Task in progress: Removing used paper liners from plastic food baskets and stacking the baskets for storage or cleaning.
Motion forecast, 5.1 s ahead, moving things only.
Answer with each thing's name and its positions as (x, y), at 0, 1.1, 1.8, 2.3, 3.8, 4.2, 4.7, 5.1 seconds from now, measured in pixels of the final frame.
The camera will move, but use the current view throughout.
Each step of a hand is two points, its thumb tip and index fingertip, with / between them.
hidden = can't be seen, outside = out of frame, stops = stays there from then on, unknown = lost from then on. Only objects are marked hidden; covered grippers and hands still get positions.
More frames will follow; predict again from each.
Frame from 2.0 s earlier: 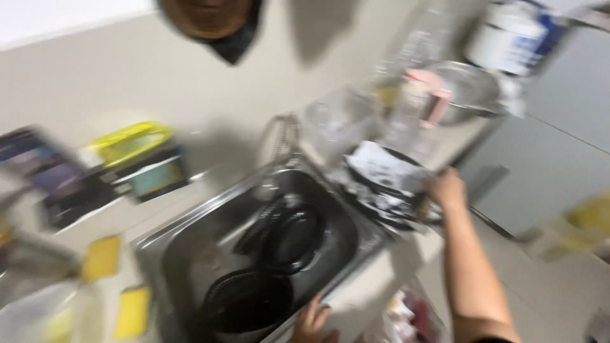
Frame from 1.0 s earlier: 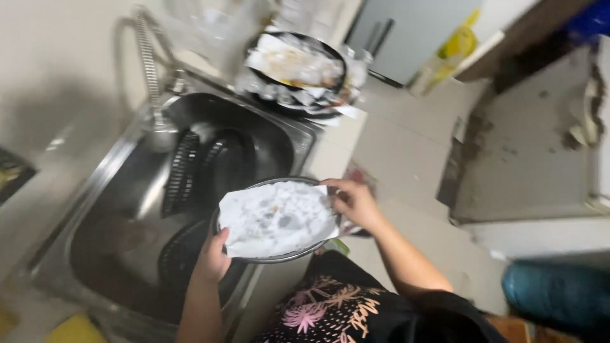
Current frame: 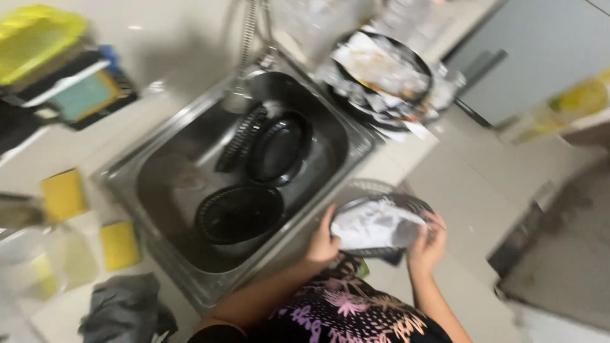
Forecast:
black oval plastic basket: (379, 225) (257, 167) (271, 143) stops
white paper liner with gray grease spots: (376, 225) (412, 220) (375, 222) (375, 222) hidden hidden hidden hidden
black oval plastic basket: (383, 70) (383, 70) (383, 70) (385, 62) (391, 246) (392, 243) (396, 232) (399, 255)
white paper liner with brown sauce stains: (381, 67) (381, 67) (381, 67) (382, 54) (392, 247) (392, 244) (393, 219) (390, 202)
left hand: (337, 237)/(331, 203) (242, 198)/(218, 181) (235, 179)/(219, 171) (250, 207)/(232, 189) (394, 289)/(373, 261) (392, 281)/(378, 260) (389, 250)/(373, 245) (391, 261)/(373, 259)
right hand: (424, 223)/(424, 227) (449, 241)/(451, 232) (428, 158)/(434, 171) (429, 69)/(439, 70) (413, 233)/(414, 219) (395, 215)/(395, 210) (412, 203)/(415, 204) (421, 189)/(422, 186)

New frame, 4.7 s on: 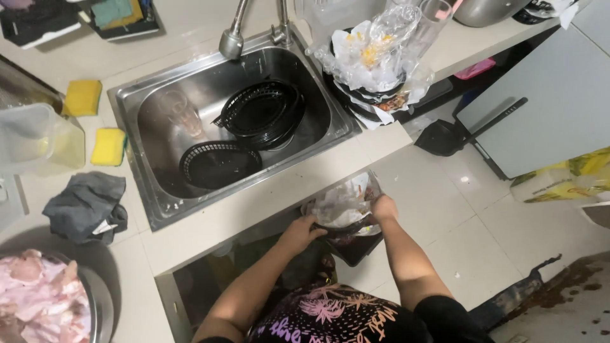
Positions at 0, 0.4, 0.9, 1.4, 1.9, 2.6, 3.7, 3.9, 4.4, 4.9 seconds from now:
black oval plastic basket: (343, 217) (327, 225) (305, 200) (237, 109) (259, 108) stops
black oval plastic basket: (370, 74) (370, 74) (370, 74) (370, 74) (364, 74) (365, 73) (359, 84) (355, 97) (340, 203) (340, 222)
yellow-stained paper liner with crumpled clear plastic: (372, 54) (372, 54) (372, 54) (372, 54) (367, 58) (366, 58) (352, 73) (350, 87) (341, 197) (338, 216)
left hand: (328, 228)/(319, 223) (322, 232)/(311, 230) (265, 216)/(265, 209) (213, 129)/(199, 118) (230, 121)/(225, 112) (234, 154)/(225, 140) (250, 149)/(242, 130) (269, 134)/(271, 122) (298, 200)/(301, 178) (319, 227)/(308, 209)
right hand: (373, 203)/(376, 206) (388, 196)/(391, 195) (355, 200)/(359, 191) (374, 111)/(382, 97) (398, 95)/(406, 93) (398, 94)/(414, 75) (395, 107)/(425, 75) (394, 121)/(423, 85) (392, 187)/(398, 172) (352, 232)/(360, 218)

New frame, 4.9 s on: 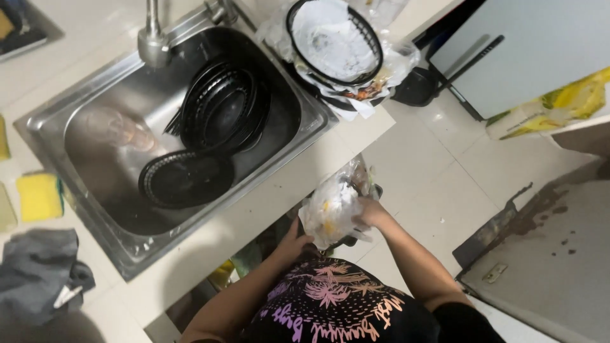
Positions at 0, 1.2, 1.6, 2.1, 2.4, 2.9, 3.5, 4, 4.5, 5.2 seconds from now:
black oval plastic basket: (335, 215) (273, 173) (205, 111) (210, 109) (206, 109) (206, 109) (206, 109) (206, 109) (206, 109) hidden
yellow-stained paper liner with crumpled clear plastic: (333, 210) (334, 194) (334, 194) (334, 194) (334, 194) hidden hidden hidden hidden hidden
black oval plastic basket: (335, 41) (335, 41) (318, 44) (323, 41) (308, 67) (255, 185) (294, 190) (299, 195) (303, 188) (198, 118)
white paper liner: (332, 39) (332, 39) (326, 39) (327, 36) (310, 62) (258, 179) (285, 188) (269, 193) (281, 188) (332, 199)
left hand: (317, 236)/(300, 214) (220, 201)/(217, 198) (182, 140)/(160, 130) (177, 135)/(162, 127) (195, 155)/(188, 136) (227, 200)/(214, 158) (255, 222)/(237, 173) (264, 219)/(259, 189) (274, 218)/(260, 175) (183, 149)/(169, 142)
right hand: (349, 219)/(354, 201) (363, 167)/(370, 158) (371, 79)/(371, 75) (373, 56)/(392, 46) (383, 98)/(388, 69) (309, 216)/(300, 192) (329, 191)/(331, 191) (312, 190)/(292, 183) (282, 190)/(280, 181) (331, 208)/(335, 197)

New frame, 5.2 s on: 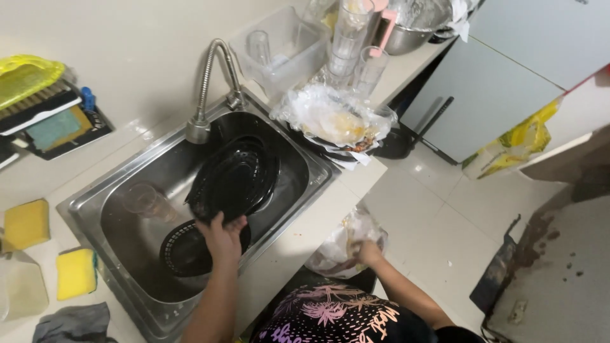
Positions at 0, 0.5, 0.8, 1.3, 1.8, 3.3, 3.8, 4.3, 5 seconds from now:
black oval plastic basket: (229, 184) (241, 173) stops
black oval plastic basket: (332, 127) (335, 124) (336, 122) (345, 118) (320, 211) (344, 263) (345, 264) (346, 265) (346, 256)
plastic-covered paper liner with yellow smear: (334, 118) (336, 116) (337, 114) (346, 110) (320, 205) (353, 245) hidden hidden (358, 229)
left hand: (220, 211)/(205, 207) (212, 205)/(213, 205) (208, 206)/(208, 203) (219, 206)/(216, 197) (272, 218)/(270, 204) (340, 264)/(330, 259) (339, 264)/(332, 261) (336, 269)/(330, 267) (318, 276)/(318, 269)
right hand: (349, 258)/(350, 247) (366, 141)/(371, 139) (362, 135)/(369, 136) (387, 132)/(388, 134) (377, 196)/(373, 190) (350, 220)/(355, 218) unknown

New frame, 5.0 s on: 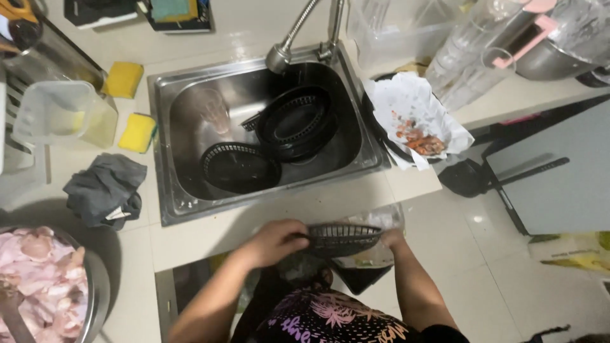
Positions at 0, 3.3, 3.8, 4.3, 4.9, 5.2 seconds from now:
black oval plastic basket: (341, 238) (295, 120) stops
plastic-covered paper liner with yellow smear: (374, 232) (342, 224) (342, 224) (342, 224) (369, 240) (363, 243)

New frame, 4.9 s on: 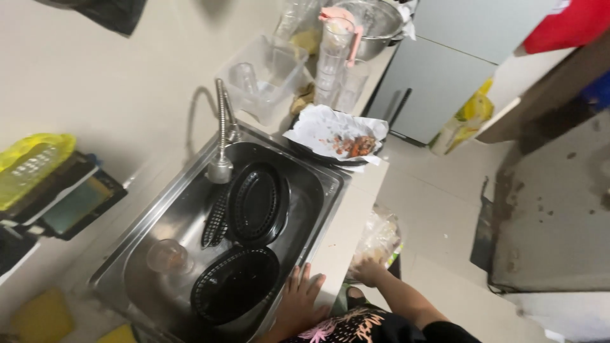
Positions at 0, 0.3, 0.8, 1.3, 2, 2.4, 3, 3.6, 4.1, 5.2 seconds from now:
black oval plastic basket: (336, 141) (336, 141) (338, 141) (341, 139) (337, 142) (332, 140) (333, 139) (338, 140) (340, 141) (330, 245)
white paper liner with reddish food scraps: (337, 134) (337, 134) (337, 134) (340, 131) (337, 134) (333, 132) (333, 132) (338, 133) (339, 133) (329, 241)
black oval plastic basket: (216, 217) (216, 217) (216, 217) (216, 217) (216, 217) (213, 213) (216, 210) (203, 224) (227, 291) (232, 292)
left hand: (330, 306)/(323, 276) (329, 304)/(320, 273) (325, 301)/(315, 272) (324, 300)/(315, 275) (226, 257)/(214, 256) (221, 239)/(210, 228) (212, 229)/(210, 229) (188, 257)/(193, 260) (190, 295)/(185, 301) (269, 249)/(263, 233)
right hand: (360, 280)/(351, 275) (364, 230)/(367, 234) (372, 151)/(377, 154) (371, 145)/(381, 152) (373, 143)/(379, 150) (374, 141)/(379, 150) (375, 143)/(375, 142) (376, 149)/(376, 154) (366, 144)/(373, 141) (368, 240)/(364, 221)

